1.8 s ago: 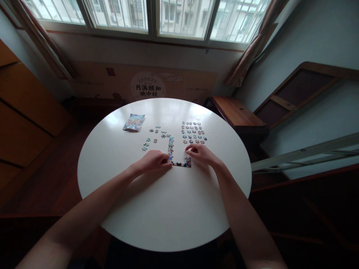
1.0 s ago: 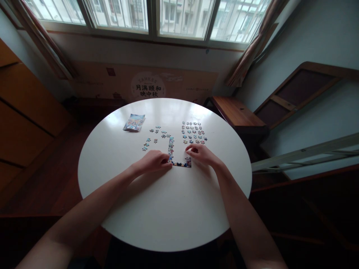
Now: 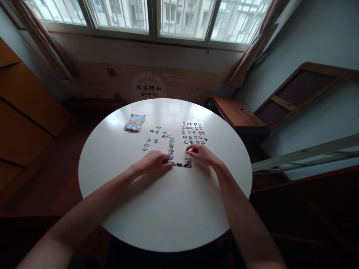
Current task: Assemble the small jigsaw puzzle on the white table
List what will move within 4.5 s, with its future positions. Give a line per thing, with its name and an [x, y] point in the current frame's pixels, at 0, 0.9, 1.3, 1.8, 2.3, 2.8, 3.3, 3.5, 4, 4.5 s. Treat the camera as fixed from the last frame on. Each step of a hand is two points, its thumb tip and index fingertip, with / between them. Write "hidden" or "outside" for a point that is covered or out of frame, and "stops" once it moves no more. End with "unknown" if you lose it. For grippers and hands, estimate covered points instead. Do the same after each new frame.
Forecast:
small jigsaw piece: [152, 131] [152, 131] [152, 131] [152, 131] [152, 131] [151, 130] [188, 150] [189, 153] [188, 155] [188, 155]
right hand: [187, 152]/[186, 153] [187, 152]/[186, 153] [186, 151]/[185, 151] [157, 128]/[157, 126] [150, 132]/[153, 129] [152, 132]/[150, 130] [188, 149]/[188, 148] [189, 151]/[189, 150] [189, 154]/[188, 154] [188, 155]/[188, 155]

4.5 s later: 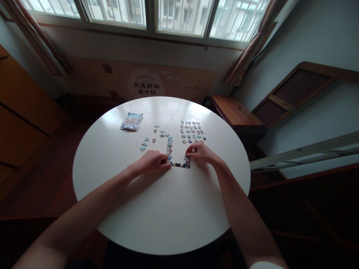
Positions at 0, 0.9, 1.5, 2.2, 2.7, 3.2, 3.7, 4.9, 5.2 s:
left hand: [169, 164]/[160, 166] [169, 154]/[173, 144] [170, 159]/[173, 148] [166, 164]/[168, 152] [166, 164]/[166, 153] [171, 172]/[173, 158] [170, 165]/[171, 154] [154, 143]/[155, 141] [152, 143]/[152, 138]

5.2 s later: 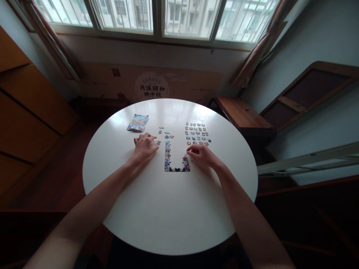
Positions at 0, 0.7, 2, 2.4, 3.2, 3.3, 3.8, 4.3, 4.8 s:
small jigsaw piece: [159, 142] [159, 142] [159, 142] [159, 142] [159, 142] [159, 142] [160, 146] [172, 150] [176, 150]
left hand: [157, 144]/[157, 139] [158, 144]/[160, 143] [175, 171]/[180, 168] [170, 153]/[169, 148] [159, 147]/[160, 145] [159, 147]/[160, 143] [160, 147]/[160, 146] [175, 151]/[173, 143] [177, 151]/[174, 143]
right hand: [187, 153]/[187, 154] [187, 152]/[187, 154] [188, 152]/[187, 154] [187, 153]/[187, 154] [187, 153]/[187, 155] [187, 153]/[187, 155] [187, 153]/[187, 154] [179, 150]/[176, 147] [178, 151]/[178, 150]

